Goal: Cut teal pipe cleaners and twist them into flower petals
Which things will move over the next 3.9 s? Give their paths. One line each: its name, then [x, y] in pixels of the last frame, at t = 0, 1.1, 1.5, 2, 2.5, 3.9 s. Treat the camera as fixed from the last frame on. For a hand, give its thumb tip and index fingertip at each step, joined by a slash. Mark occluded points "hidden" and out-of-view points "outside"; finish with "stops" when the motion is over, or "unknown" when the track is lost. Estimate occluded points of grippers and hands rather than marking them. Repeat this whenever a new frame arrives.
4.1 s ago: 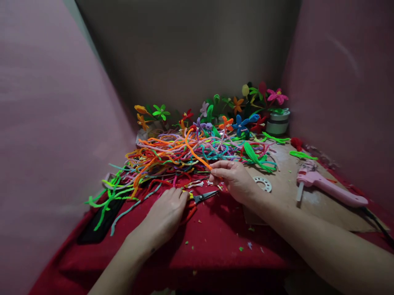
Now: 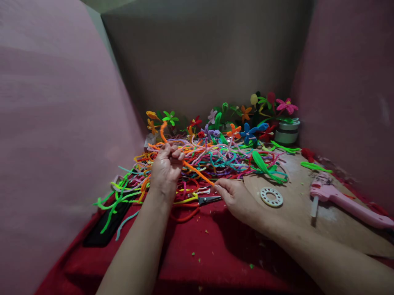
orange pipe cleaner: [186, 164] [172, 175] [171, 175] [171, 172] [177, 163] [186, 155]
left hand: [172, 144]/[170, 146] [137, 145]/[139, 149] [135, 149]/[134, 150] [133, 146]/[133, 148] [138, 137]/[147, 138] [181, 148]/[178, 148]
right hand: [214, 187]/[216, 197] [213, 197]/[215, 206] [216, 194]/[220, 204] [221, 193]/[219, 202] [221, 176]/[219, 184] [235, 157]/[233, 159]

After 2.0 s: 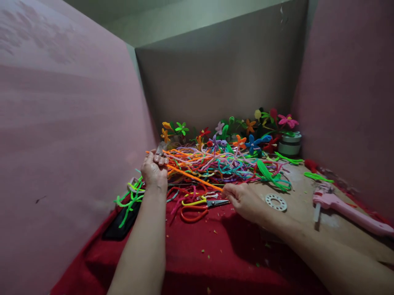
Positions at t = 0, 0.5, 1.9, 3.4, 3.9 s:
orange pipe cleaner: [185, 174] [191, 165] [199, 159] [223, 178] [227, 181]
left hand: [154, 150]/[154, 152] [162, 142]/[168, 143] [195, 153]/[191, 153] [235, 180]/[232, 183] [240, 180]/[237, 186]
right hand: [229, 194]/[227, 202] [229, 179]/[227, 186] [242, 162]/[240, 164] [233, 173]/[231, 170] [236, 171]/[233, 169]

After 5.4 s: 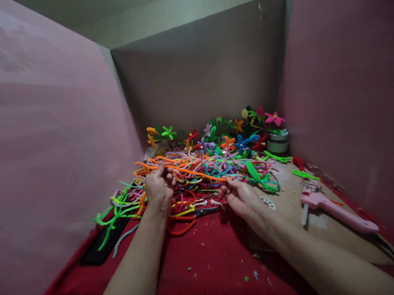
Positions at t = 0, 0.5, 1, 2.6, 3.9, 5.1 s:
orange pipe cleaner: [188, 172] [145, 142] hidden hidden hidden hidden
teal pipe cleaner: hidden hidden hidden hidden [208, 157] [218, 192]
left hand: [164, 160]/[164, 167] [129, 152]/[132, 154] unknown
right hand: [226, 179]/[229, 177] [219, 186]/[218, 188] [208, 218]/[200, 220] [206, 224]/[196, 227] [215, 155]/[212, 149] [230, 173]/[235, 174]

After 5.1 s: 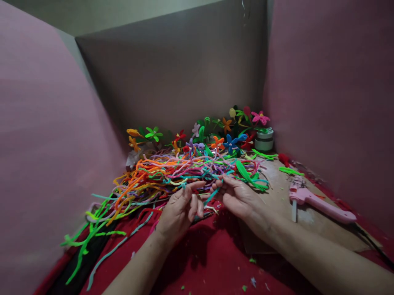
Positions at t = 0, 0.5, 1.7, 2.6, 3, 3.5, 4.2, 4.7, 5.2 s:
teal pipe cleaner: [210, 197] [201, 196] [196, 189] [215, 197] [222, 195] [236, 189] [225, 204] [224, 205] [221, 205]
left hand: [193, 187]/[206, 183] [171, 179]/[182, 173] [188, 189]/[188, 188] [198, 198]/[197, 196] [189, 189]/[188, 187] [196, 193]/[195, 192] [199, 197]/[198, 197] [200, 198]/[201, 202] [201, 202]/[203, 205]
right hand: [221, 175]/[226, 177] [219, 179]/[219, 176] [218, 178]/[218, 177] [206, 200]/[205, 198] [208, 195]/[208, 195] [207, 193]/[206, 198] [208, 211]/[200, 203] [209, 204]/[202, 204] [208, 210]/[205, 209]

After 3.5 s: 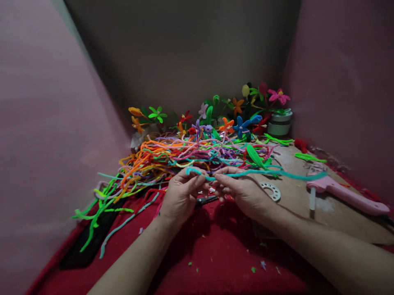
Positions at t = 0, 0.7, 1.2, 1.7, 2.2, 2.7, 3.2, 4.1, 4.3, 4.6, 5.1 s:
scissors with red and yellow handles: [197, 202] [197, 202] [197, 202] [197, 202] [197, 202] [197, 202] [189, 207] [163, 164] [166, 175] [177, 178] [200, 184]
teal pipe cleaner: [249, 172] [236, 187] [235, 188] [231, 188] [230, 187] [229, 191] [231, 165] [237, 192] [228, 194] [234, 198] [248, 215]
left hand: [204, 175]/[203, 173] [207, 178]/[206, 179] [208, 180]/[209, 184] [210, 184]/[212, 188] [197, 175]/[199, 175] [199, 181]/[201, 189] [181, 208]/[184, 207] [176, 180]/[181, 165] [189, 188]/[193, 169] [199, 191]/[203, 173] [201, 197]/[210, 177]
right hand: [216, 175]/[214, 181] [218, 193]/[208, 185] [218, 187]/[210, 186] [216, 192]/[213, 192] [219, 190]/[213, 190] [214, 195]/[209, 198] [235, 175]/[231, 172] [239, 195]/[242, 187] [229, 181]/[234, 172] [225, 172]/[224, 169] [222, 174]/[226, 179]

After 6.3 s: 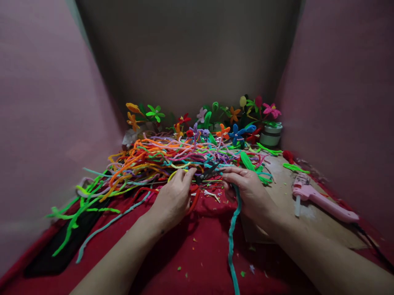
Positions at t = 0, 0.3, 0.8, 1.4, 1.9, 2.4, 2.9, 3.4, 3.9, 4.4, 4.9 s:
scissors with red and yellow handles: [198, 177] [198, 178] [198, 178] [189, 171] [186, 167] [189, 174] [193, 173] [187, 172] [184, 169] [199, 183] [194, 182]
teal pipe cleaner: [234, 220] [234, 218] [234, 219] [232, 219] [228, 235] [233, 237] [231, 237] [231, 234] [230, 230] [229, 227] [230, 223]
left hand: [187, 190]/[196, 169] [188, 189]/[195, 168] [187, 190]/[195, 170] [190, 184]/[191, 169] [200, 185]/[196, 170] [205, 185]/[196, 167] [195, 187]/[194, 168] [199, 183]/[191, 169] [195, 179]/[188, 166] [191, 194]/[198, 178] [186, 191]/[194, 174]
right hand: [223, 177]/[221, 173] [222, 177]/[220, 173] [222, 180]/[222, 177] [215, 183]/[216, 181] [204, 194]/[204, 199] [205, 199]/[209, 201] [204, 203]/[208, 206] [203, 198]/[208, 201] [206, 192]/[209, 197] [215, 184]/[215, 189] [217, 181]/[217, 182]

